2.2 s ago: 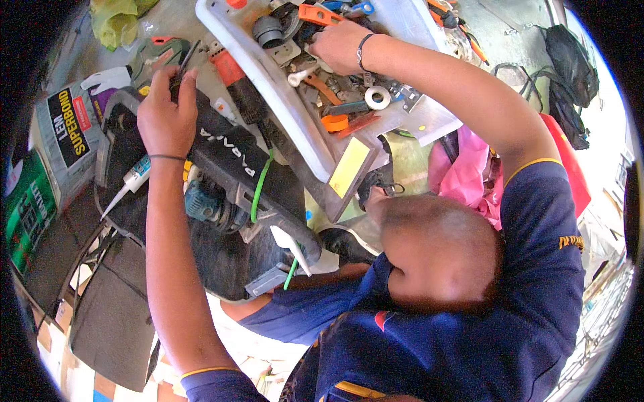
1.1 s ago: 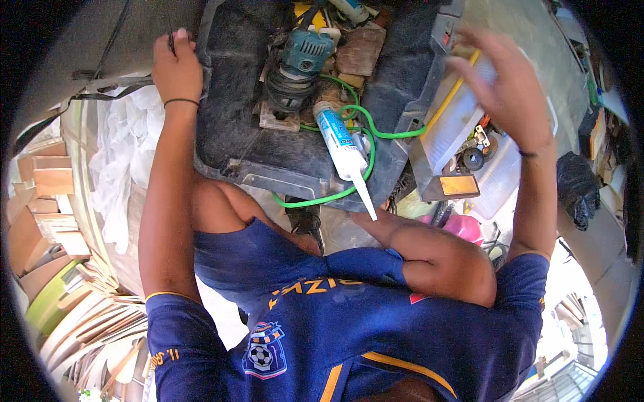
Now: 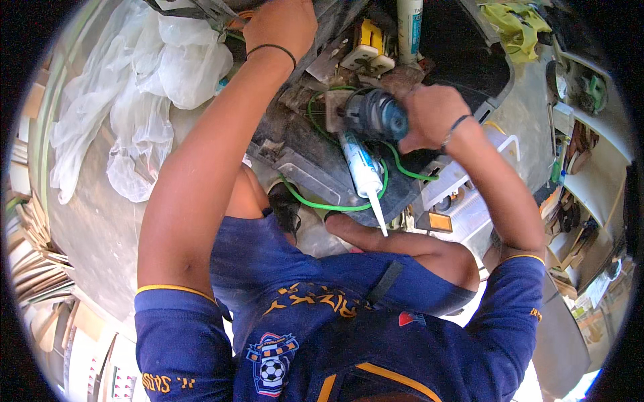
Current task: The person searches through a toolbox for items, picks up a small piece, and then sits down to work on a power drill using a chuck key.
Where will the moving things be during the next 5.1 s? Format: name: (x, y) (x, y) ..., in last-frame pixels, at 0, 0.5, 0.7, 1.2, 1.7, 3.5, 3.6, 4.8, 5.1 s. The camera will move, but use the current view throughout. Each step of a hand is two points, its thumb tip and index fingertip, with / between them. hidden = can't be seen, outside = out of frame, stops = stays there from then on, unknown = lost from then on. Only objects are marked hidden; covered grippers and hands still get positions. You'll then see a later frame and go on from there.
T-handle chuck key: hidden hidden hidden hidden hidden outside outside (266, 2) (255, 146)
teal trim router: (370, 114) (404, 86) (429, 81) stops
yellow edge trimmer: (369, 45) (369, 45) (369, 45) (369, 45) (370, 43) (326, 73) stops
white and blue sealant tube: (410, 27) (410, 27) (410, 27) (410, 27) (410, 27) (415, 13) (408, 10) (368, 63) (368, 63)
left hand: outside outside outside outside/(293, 1) outside/(292, 3) outside outside (279, 3)/(262, 5) (287, 13)/(265, 11)
right hand: (411, 141)/(407, 102) (416, 73)/(403, 56) (350, 75)/(326, 55) (341, 63)/(332, 53) (355, 98)/(350, 92) (390, 18)/(420, 9) (391, 18)/(421, 9) (357, 189)/(355, 183) (392, 306)/(390, 295)

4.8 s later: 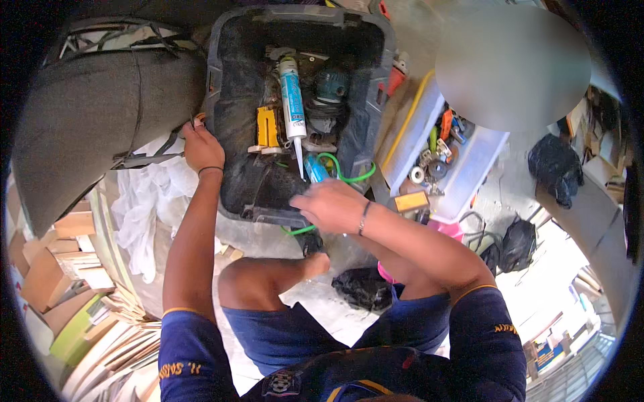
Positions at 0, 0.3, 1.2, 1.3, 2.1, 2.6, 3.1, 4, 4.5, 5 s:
T-handle chuck key: (192, 123) (220, 225) outside outside outside outside outside (479, 392) (491, 384) (503, 378)
left hand: (198, 120)/(194, 122) (197, 139)/(190, 140) outside outside outside outside (447, 359)/(446, 355) (498, 352)/(499, 347) (511, 328)/(511, 325) (517, 353)/(516, 351)
right hand: (308, 212)/(306, 208) (360, 293)/(357, 285) outside outside outside outside outside (478, 394)/(479, 392) (491, 384)/(491, 384) (502, 379)/(503, 378)

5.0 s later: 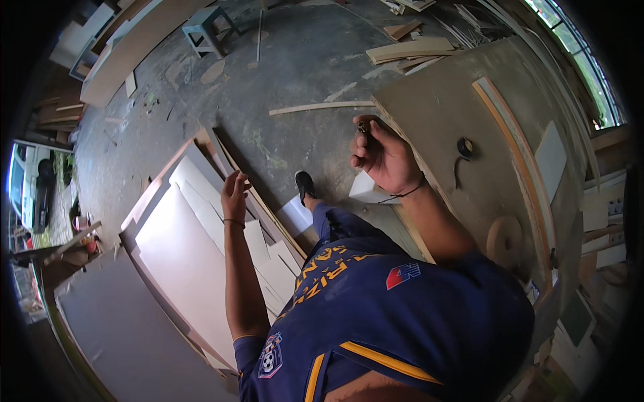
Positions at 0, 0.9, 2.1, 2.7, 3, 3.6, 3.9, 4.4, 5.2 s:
left hand: (240, 177)/(242, 174) (161, 90)/(164, 95) outside (210, 1)/(210, 3) outside outside outside outside outside
right hand: (376, 124)/(359, 123) (306, 93)/(309, 92) (291, 3)/(291, 4) outside outside outside outside outside outside

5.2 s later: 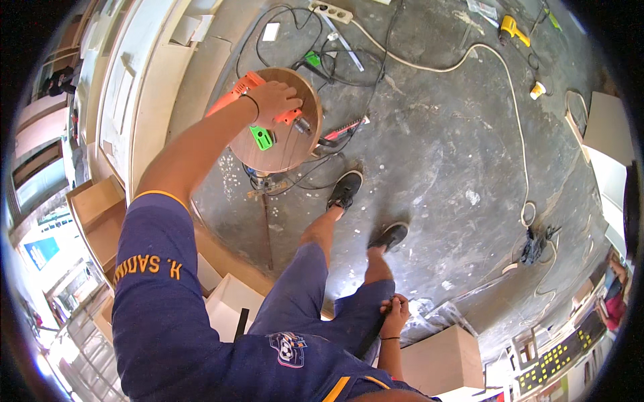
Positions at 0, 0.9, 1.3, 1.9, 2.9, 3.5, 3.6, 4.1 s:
orange power drill: (268, 104) (331, 313) (367, 299) (371, 283) stops
left hand: (271, 122)/(298, 103) (340, 304)/(334, 279) (379, 291)/(374, 275) (381, 269)/(380, 263) (378, 266)/(380, 259) (385, 268)/(386, 263) (388, 268)/(387, 262) (392, 266)/(388, 260)
right hand: (398, 297)/(394, 295) (372, 310)/(368, 301) (383, 282)/(378, 274) (402, 271)/(400, 266) (396, 275)/(390, 273) (397, 273)/(396, 271) (401, 271)/(397, 268) (404, 265)/(400, 264)

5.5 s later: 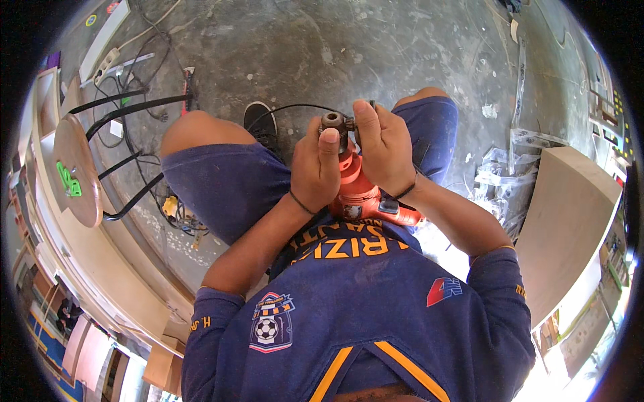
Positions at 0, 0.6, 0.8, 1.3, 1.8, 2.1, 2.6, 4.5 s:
T-handle chuck key: (351, 124) (347, 119) (348, 116) (357, 115) (349, 114) (349, 102) (335, 100) (339, 119)
left hand: (332, 130)/(343, 131) (326, 124)/(340, 131) (327, 119)/(340, 128) (358, 138)/(350, 136) (344, 134)/(344, 136) (340, 116)/(346, 126) (344, 124)/(341, 131) (336, 142)/(324, 130)
right hand: (358, 104)/(357, 131) (355, 105)/(355, 128) (355, 100)/(356, 123) (369, 116)/(365, 96) (372, 151)/(348, 109) (367, 145)/(349, 99) (355, 63)/(349, 63) (345, 129)/(339, 115)

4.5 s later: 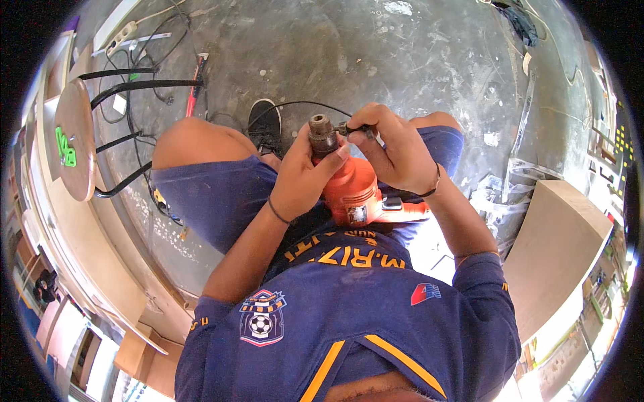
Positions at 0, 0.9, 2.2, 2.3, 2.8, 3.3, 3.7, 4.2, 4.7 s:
T-handle chuck key: (352, 129) (376, 154) (370, 133) (373, 133) (356, 156) (360, 139) (367, 131) (367, 138) (378, 136)
orange power drill: (350, 187) (366, 198) (363, 198) (362, 196) (363, 198) (362, 194) (364, 194) (364, 199) (368, 198)
left hand: (346, 151)/(335, 137) (373, 162)/(347, 144) (364, 164)/(355, 153) (362, 163)/(354, 153) (360, 167)/(357, 158) (360, 159)/(354, 150) (366, 156)/(360, 148) (373, 163)/(361, 150) (375, 156)/(364, 148)
right hand: (358, 139)/(355, 124) (390, 164)/(381, 151) (371, 141)/(365, 132) (378, 143)/(374, 131) (374, 156)/(363, 145) (365, 145)/(363, 133) (368, 124)/(366, 124) (364, 123)/(359, 132) (373, 117)/(365, 121)

